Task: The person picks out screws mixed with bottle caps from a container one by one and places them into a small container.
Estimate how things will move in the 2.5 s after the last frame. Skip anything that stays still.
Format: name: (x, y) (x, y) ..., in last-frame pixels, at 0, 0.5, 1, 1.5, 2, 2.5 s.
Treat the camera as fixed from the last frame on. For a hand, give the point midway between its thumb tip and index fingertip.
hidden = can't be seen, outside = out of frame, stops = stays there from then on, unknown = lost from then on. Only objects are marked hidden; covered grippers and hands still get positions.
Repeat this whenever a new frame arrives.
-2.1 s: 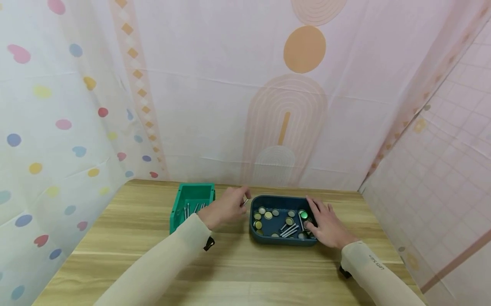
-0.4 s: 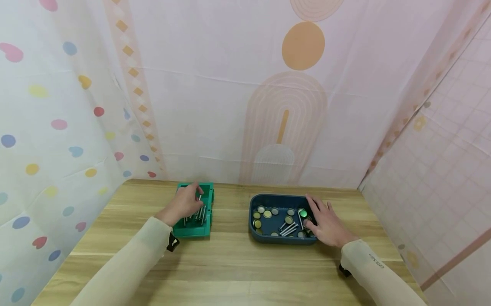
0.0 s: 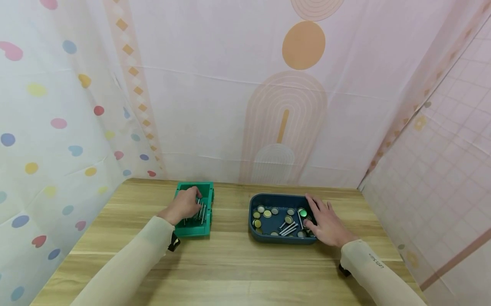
left hand: (190, 200) (189, 199) (194, 193) (210, 193) (232, 201) (253, 204)

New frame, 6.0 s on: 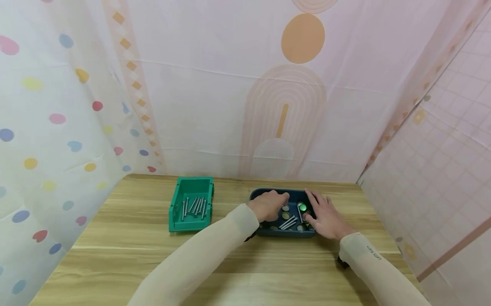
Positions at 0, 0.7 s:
left hand: (271, 209) (261, 203)

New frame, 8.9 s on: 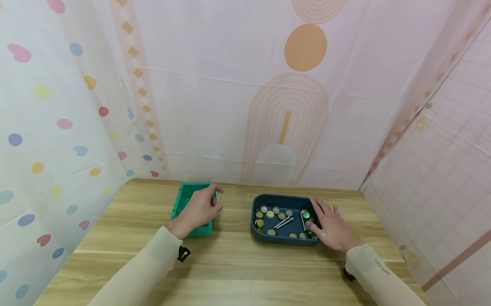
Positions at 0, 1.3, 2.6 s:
left hand: (210, 197) (191, 200) (202, 193)

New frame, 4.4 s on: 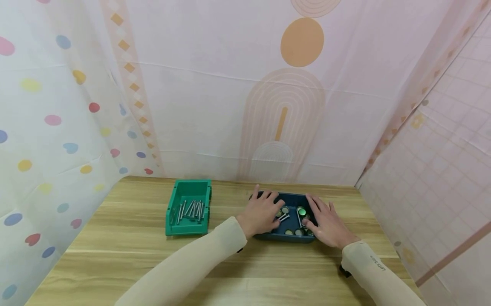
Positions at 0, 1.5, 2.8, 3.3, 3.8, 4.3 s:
silver screw: (282, 218) hidden hidden (278, 208) (268, 203) (253, 201)
left hand: (270, 211) (277, 216) (272, 214) (267, 211) (259, 204) (245, 201)

